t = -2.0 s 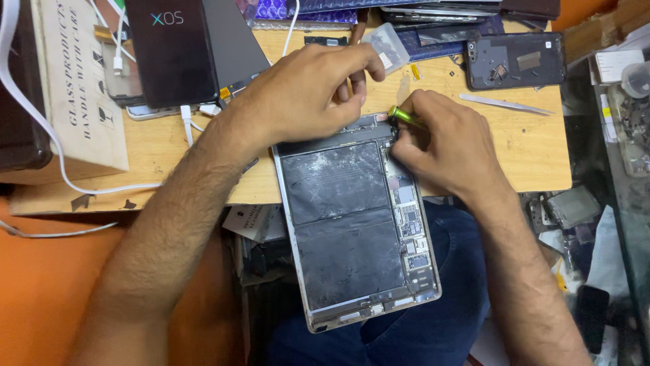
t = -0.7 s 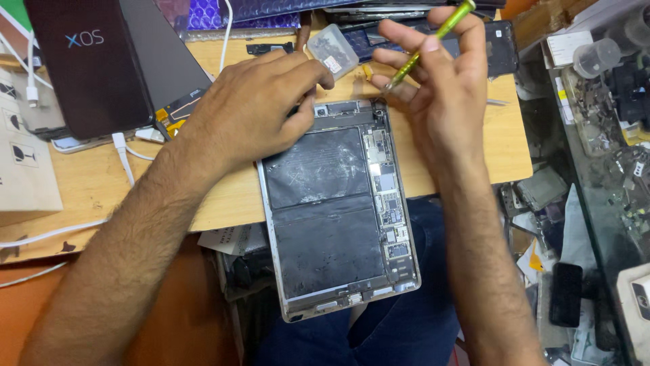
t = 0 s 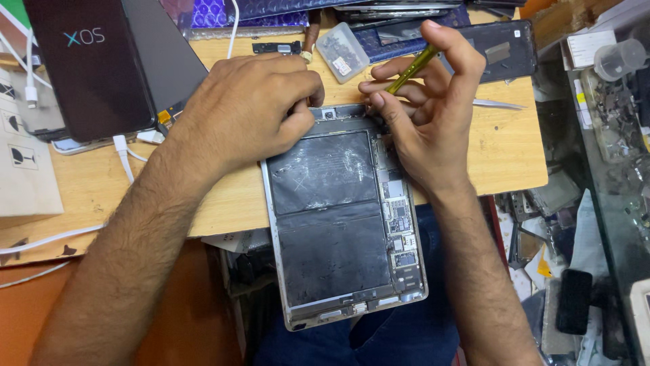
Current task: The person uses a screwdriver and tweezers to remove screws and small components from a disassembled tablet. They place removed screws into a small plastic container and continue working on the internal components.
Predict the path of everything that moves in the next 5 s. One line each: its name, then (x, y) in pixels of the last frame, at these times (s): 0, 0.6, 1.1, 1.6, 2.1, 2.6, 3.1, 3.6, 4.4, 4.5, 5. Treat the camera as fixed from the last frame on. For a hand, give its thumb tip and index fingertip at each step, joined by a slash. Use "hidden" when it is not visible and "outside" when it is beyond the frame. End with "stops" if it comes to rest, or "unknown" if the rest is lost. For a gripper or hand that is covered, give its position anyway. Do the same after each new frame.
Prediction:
yellow-green screwdriver: (409, 73) (393, 86) (398, 82) (406, 79) (415, 74) (387, 81) (352, 75) (365, 77) (437, 49) (427, 51) (393, 68)
left hand: (303, 109)/(305, 104) (306, 121)/(304, 109) (318, 129)/(308, 107) (321, 128)/(312, 106) (350, 129)/(335, 114) (315, 96)/(299, 90) (308, 107)/(292, 97) (296, 51)/(270, 61) (335, 105)/(327, 90) (339, 113)/(330, 97) (316, 78)/(302, 71)
right hand: (377, 92)/(432, 36) (382, 98)/(405, 48) (401, 90)/(408, 49) (385, 94)/(422, 44) (391, 85)/(458, 37) (366, 93)/(406, 39) (353, 86)/(351, 41) (367, 85)/(367, 43) (404, 62)/(489, 3) (401, 68)/(480, 8) (368, 81)/(439, 20)

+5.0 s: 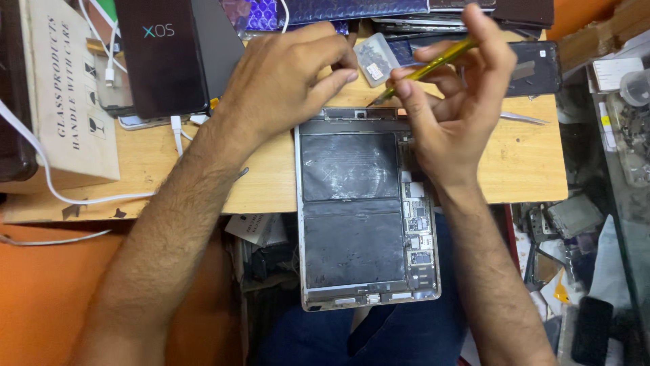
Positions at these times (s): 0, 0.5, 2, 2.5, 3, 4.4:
yellow-green screwdriver: (427, 69) (386, 79) (370, 84) (377, 87) (420, 49) (343, 93)
left hand: (355, 76)/(344, 69) (350, 69)/(333, 61) (338, 48)/(326, 38) (339, 56)/(330, 43) (344, 70)/(333, 61) (317, 106)/(308, 99)
right hand: (402, 81)/(472, 28) (366, 101)/(398, 46) (373, 82)/(362, 40) (374, 93)/(375, 33) (396, 66)/outside (334, 111)/(335, 51)

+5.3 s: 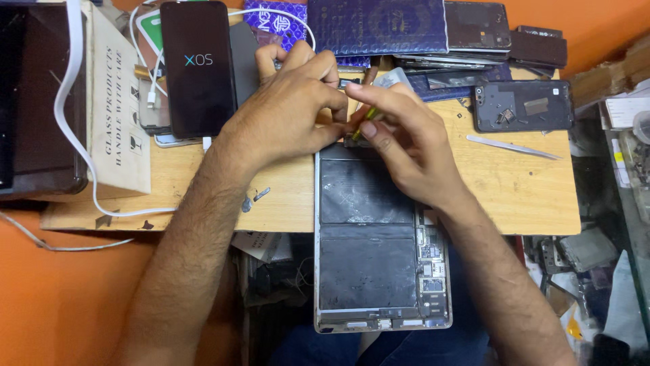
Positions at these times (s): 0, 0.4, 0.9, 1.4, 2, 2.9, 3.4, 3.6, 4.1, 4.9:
yellow-green screwdriver: (368, 118) (369, 118) (435, 81) (434, 79) (425, 111) (435, 125) (427, 123) (425, 120) (433, 120) (444, 114)
small clear plastic screw box: (392, 80) (392, 80) (392, 80) (392, 80) (397, 94) (395, 118) (391, 119) (391, 118) (402, 120) (396, 115)
left hand: (345, 136)/(337, 125) (345, 136)/(339, 125) (351, 129)/(343, 123) (369, 123)/(363, 119) (367, 104)/(359, 100) (378, 137)/(377, 124) (376, 140)/(374, 126) (374, 138)/(371, 125) (380, 121)/(382, 117) (391, 130)/(382, 118)
right hand: (368, 124)/(360, 87) (358, 133)/(363, 79) (405, 92)/(480, 23) (407, 88)/(472, 24) (393, 113)/(415, 86) (407, 130)/(404, 106) (402, 134)/(402, 108) (403, 132)/(403, 109) (406, 137)/(410, 105) (418, 107)/(418, 96)

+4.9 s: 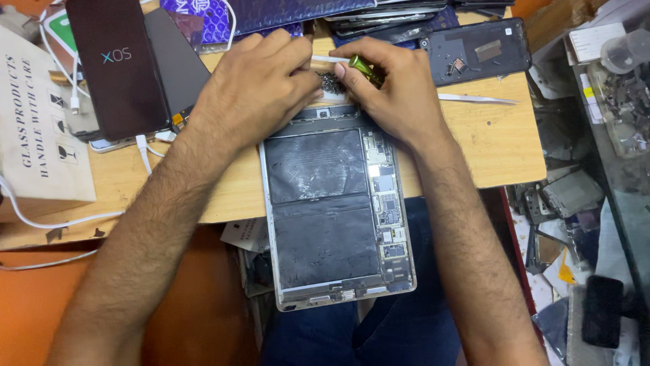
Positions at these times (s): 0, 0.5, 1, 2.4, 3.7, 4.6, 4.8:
yellow-green screwdriver: (365, 69) (361, 69) (356, 77) (414, 24) (461, 55) (443, 64) (419, 69)
small clear plastic screw box: (329, 79) (328, 79) (319, 83) (331, 64) stops
opened tablet: (337, 206) (337, 206) (337, 206) (337, 206) (339, 202) (335, 193) (335, 193)
left hand: (317, 95)/(303, 83) (312, 93)/(305, 79) (291, 73)/(275, 62) (281, 73)/(282, 68) (375, 115)/(374, 107) (358, 72)/(351, 66) (347, 63)/(341, 56)
right hand: (336, 65)/(335, 54) (333, 67)/(330, 52) (323, 85)/(322, 60) (442, 11)/outside (431, 61)/(505, 19) (414, 80)/(483, 34) (395, 81)/(461, 33)

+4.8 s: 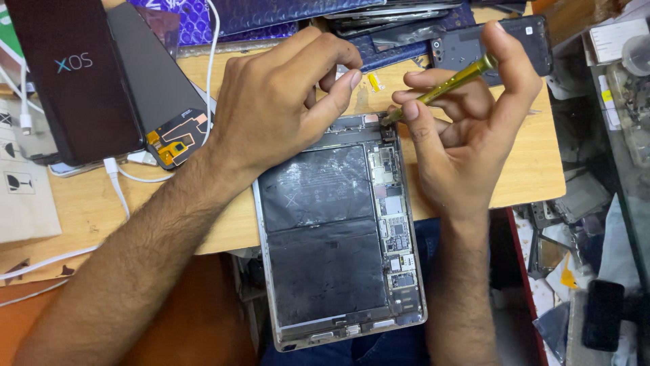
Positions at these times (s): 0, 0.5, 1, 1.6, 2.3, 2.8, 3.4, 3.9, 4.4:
yellow-green screwdriver: (443, 87) (439, 96) (419, 98) (461, 97) (470, 103) (465, 104) (461, 100) (428, 91) (453, 85)
opened tablet: (337, 230) (340, 234) (339, 234) (345, 243) (352, 246) (343, 234) (339, 225) (339, 225) (334, 234)
left hand: (355, 80)/(347, 71) (334, 140)/(323, 121) (323, 149)/(317, 124) (320, 143)/(332, 119) (281, 161)/(276, 138) (258, 174)/(268, 148) (268, 158)/(277, 102) (225, 83)/(232, 79) (284, 123)/(259, 125)
right hand: (411, 99)/(498, 47) (407, 108)/(482, 61) (388, 108)/(458, 54) (425, 100)/(516, 52) (439, 105)/(523, 59) (435, 102)/(516, 61) (433, 102)/(515, 58) (402, 101)/(482, 44) (432, 91)/(522, 51)

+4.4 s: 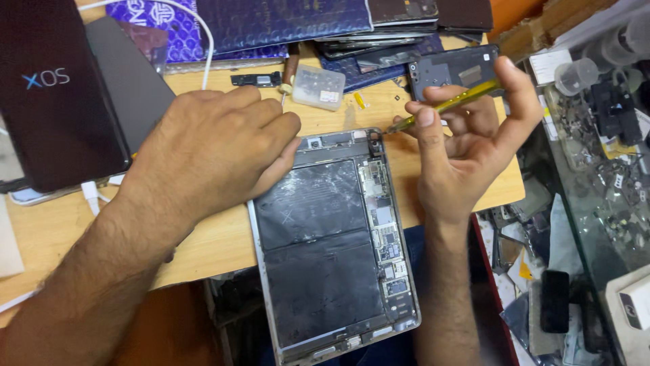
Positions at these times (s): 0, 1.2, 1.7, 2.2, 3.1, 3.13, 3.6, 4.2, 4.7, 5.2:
yellow-green screwdriver: (447, 105) (452, 100) (440, 101) (438, 102) (448, 114) (449, 114) (457, 114) (469, 118) (454, 109) (446, 105)
left hand: (291, 140)/(264, 142) (312, 150)/(289, 140) (313, 148)/(286, 142) (307, 149)/(281, 145) (309, 153)/(281, 141) (309, 153)/(280, 142) (311, 154)/(282, 138) (375, 193)/(374, 167) (377, 149)/(367, 138) (372, 142)/(362, 136)
right hand: (428, 110)/(504, 78) (426, 109)/(502, 65) (414, 109)/(477, 66) (415, 106)/(478, 69) (430, 117)/(490, 81) (431, 117)/(492, 80) (430, 118)/(504, 86) (450, 119)/(453, 103) (431, 108)/(477, 75) (421, 112)/(491, 75)

